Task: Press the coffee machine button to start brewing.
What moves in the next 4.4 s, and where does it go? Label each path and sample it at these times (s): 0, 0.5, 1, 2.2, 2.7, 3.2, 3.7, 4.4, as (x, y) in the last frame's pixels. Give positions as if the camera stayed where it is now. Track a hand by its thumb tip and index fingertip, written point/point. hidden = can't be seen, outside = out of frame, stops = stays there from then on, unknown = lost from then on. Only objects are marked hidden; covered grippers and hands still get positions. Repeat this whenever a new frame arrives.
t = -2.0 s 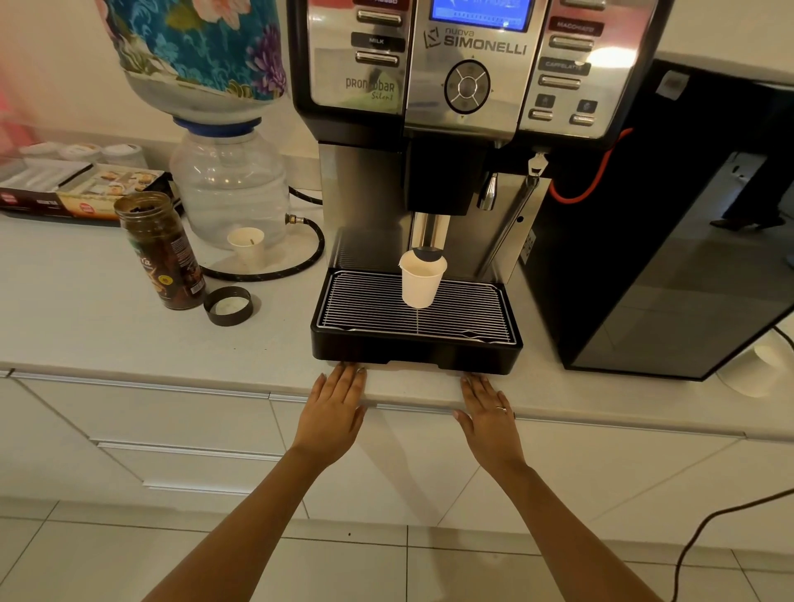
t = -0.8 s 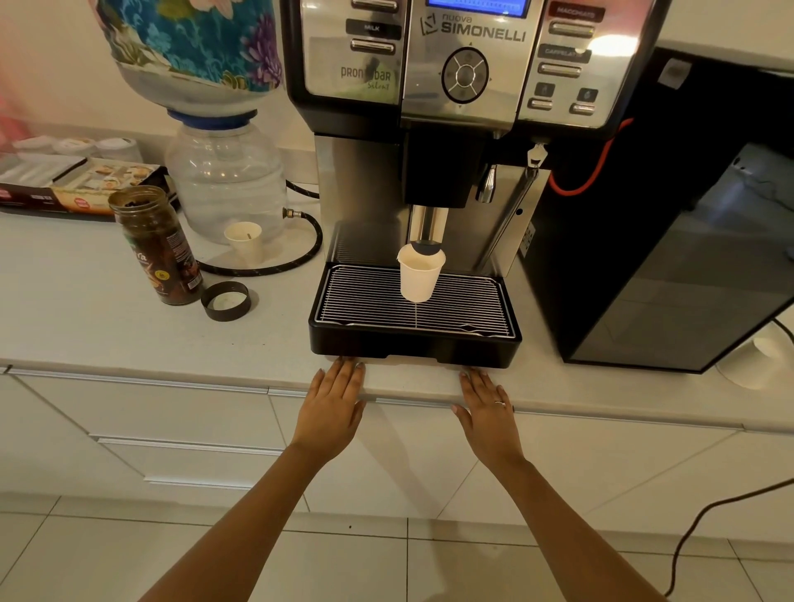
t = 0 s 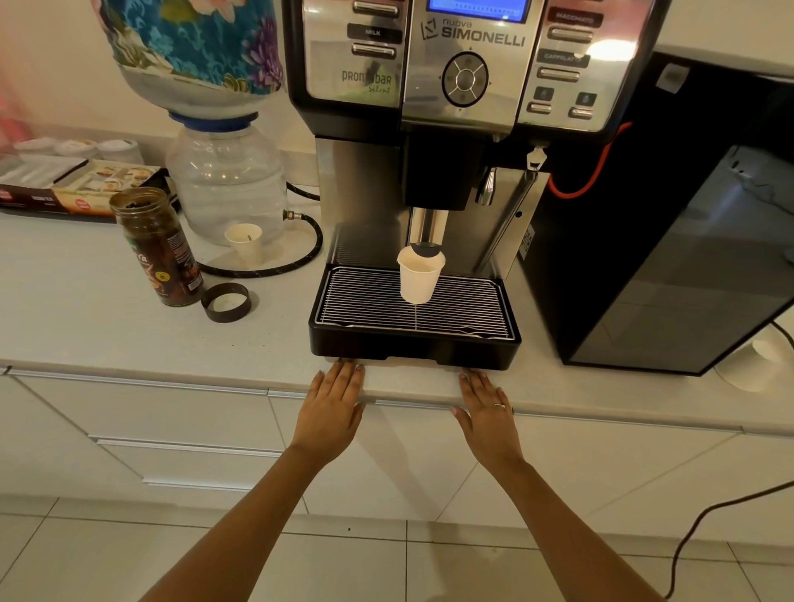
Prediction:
right hand: (455, 406)/(464, 375) (468, 407)/(465, 374) stops

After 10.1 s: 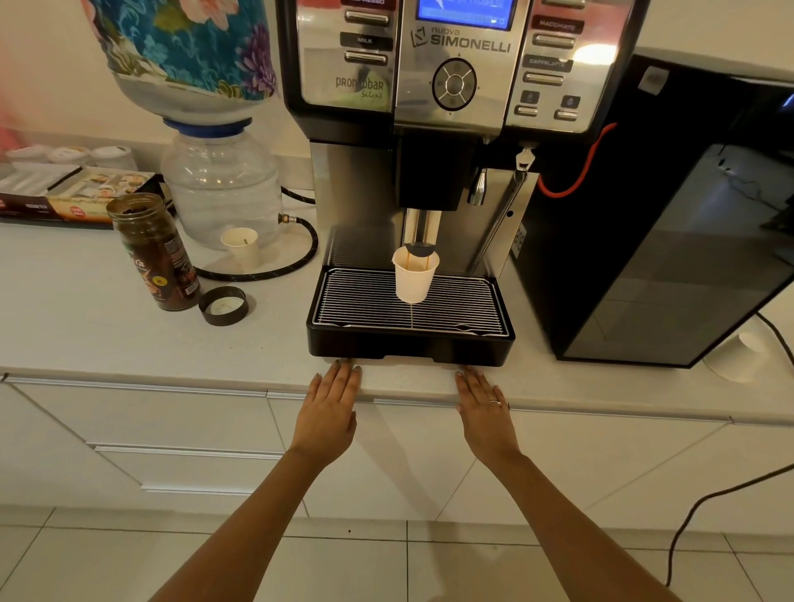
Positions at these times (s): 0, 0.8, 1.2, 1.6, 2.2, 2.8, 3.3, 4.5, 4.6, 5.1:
left hand: (355, 409)/(354, 366) (355, 409)/(354, 365) (354, 409)/(354, 365) (354, 410)/(354, 366) (355, 409)/(354, 365) (356, 408)/(354, 364) (355, 409)/(354, 364) (320, 405)/(332, 384) (303, 404)/(313, 385) (227, 295)/(225, 272)
right hand: (462, 405)/(462, 371) (463, 405)/(462, 371) (463, 405)/(462, 371) (462, 405)/(462, 371) (462, 405)/(462, 370) (462, 404)/(461, 371) (460, 405)/(461, 371) (431, 398)/(428, 393) (400, 393)/(397, 395) (242, 267)/(238, 263)

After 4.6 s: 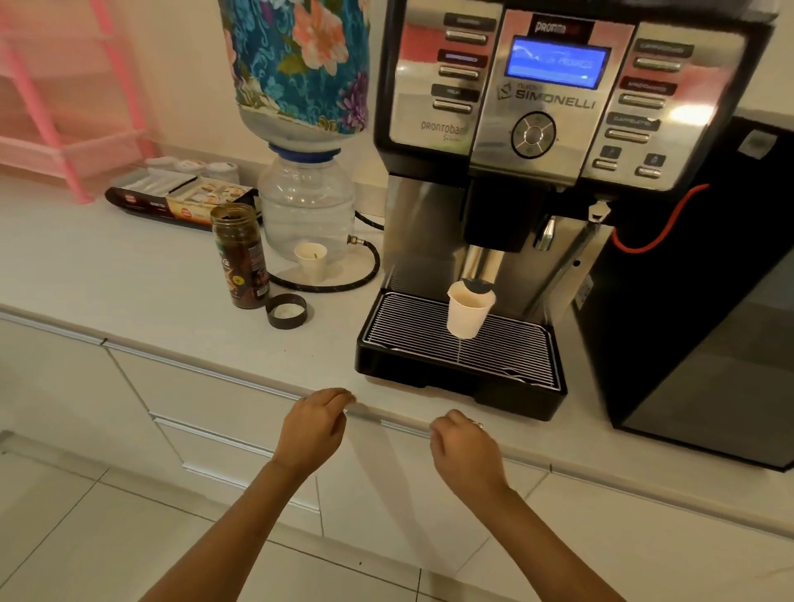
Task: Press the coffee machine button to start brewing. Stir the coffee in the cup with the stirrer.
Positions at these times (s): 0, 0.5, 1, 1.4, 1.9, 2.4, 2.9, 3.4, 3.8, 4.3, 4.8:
wooden stirrer: (315, 254) (315, 254) (315, 254) (315, 253) (319, 231) (322, 231) (385, 287) (454, 331) (476, 327) (483, 324) (497, 329)
left hand: (339, 417)/(351, 400) (291, 301)/(293, 280) (307, 275)/(301, 247) (318, 278)/(309, 248) (308, 267)/(305, 239) (317, 271)/(322, 246) (379, 307)/(388, 287) (404, 332)/(389, 299) (402, 336)/(390, 303) stops
right hand: (435, 426)/(431, 428) (308, 279)/(306, 275) (310, 251)/(316, 243) (321, 251)/(317, 255) (332, 230)/(329, 226) (349, 235)/(347, 232) (419, 292)/(415, 286) (489, 337)/(487, 329) (512, 334)/(508, 326) (520, 332)/(517, 322) (533, 335)/(529, 325)

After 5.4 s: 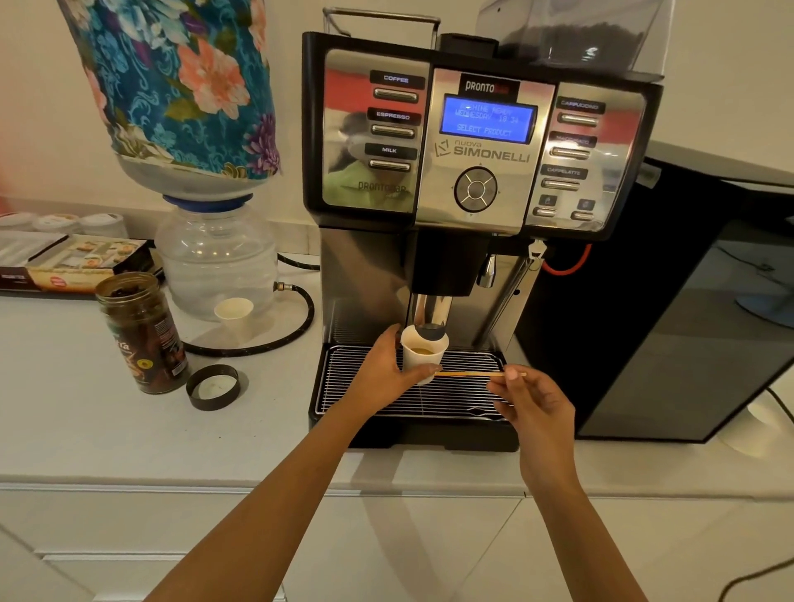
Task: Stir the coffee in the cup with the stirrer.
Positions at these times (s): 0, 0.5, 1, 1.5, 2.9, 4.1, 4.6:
white paper cup: (423, 353) (424, 351) (368, 358) stops
wooden stirrer: (473, 374) (482, 373) (413, 353) (360, 365) (371, 357) (374, 356) (368, 362)
left hand: (435, 368)/(410, 328) (442, 364)/(413, 325) (385, 376)/(363, 331) (382, 384)/(366, 339) stops
right hand: (513, 375)/(506, 365) (523, 374)/(515, 366) (439, 353)/(435, 344) (372, 356)/(369, 347) (382, 343)/(380, 338) (386, 340)/(384, 336) (375, 347)/(372, 341)

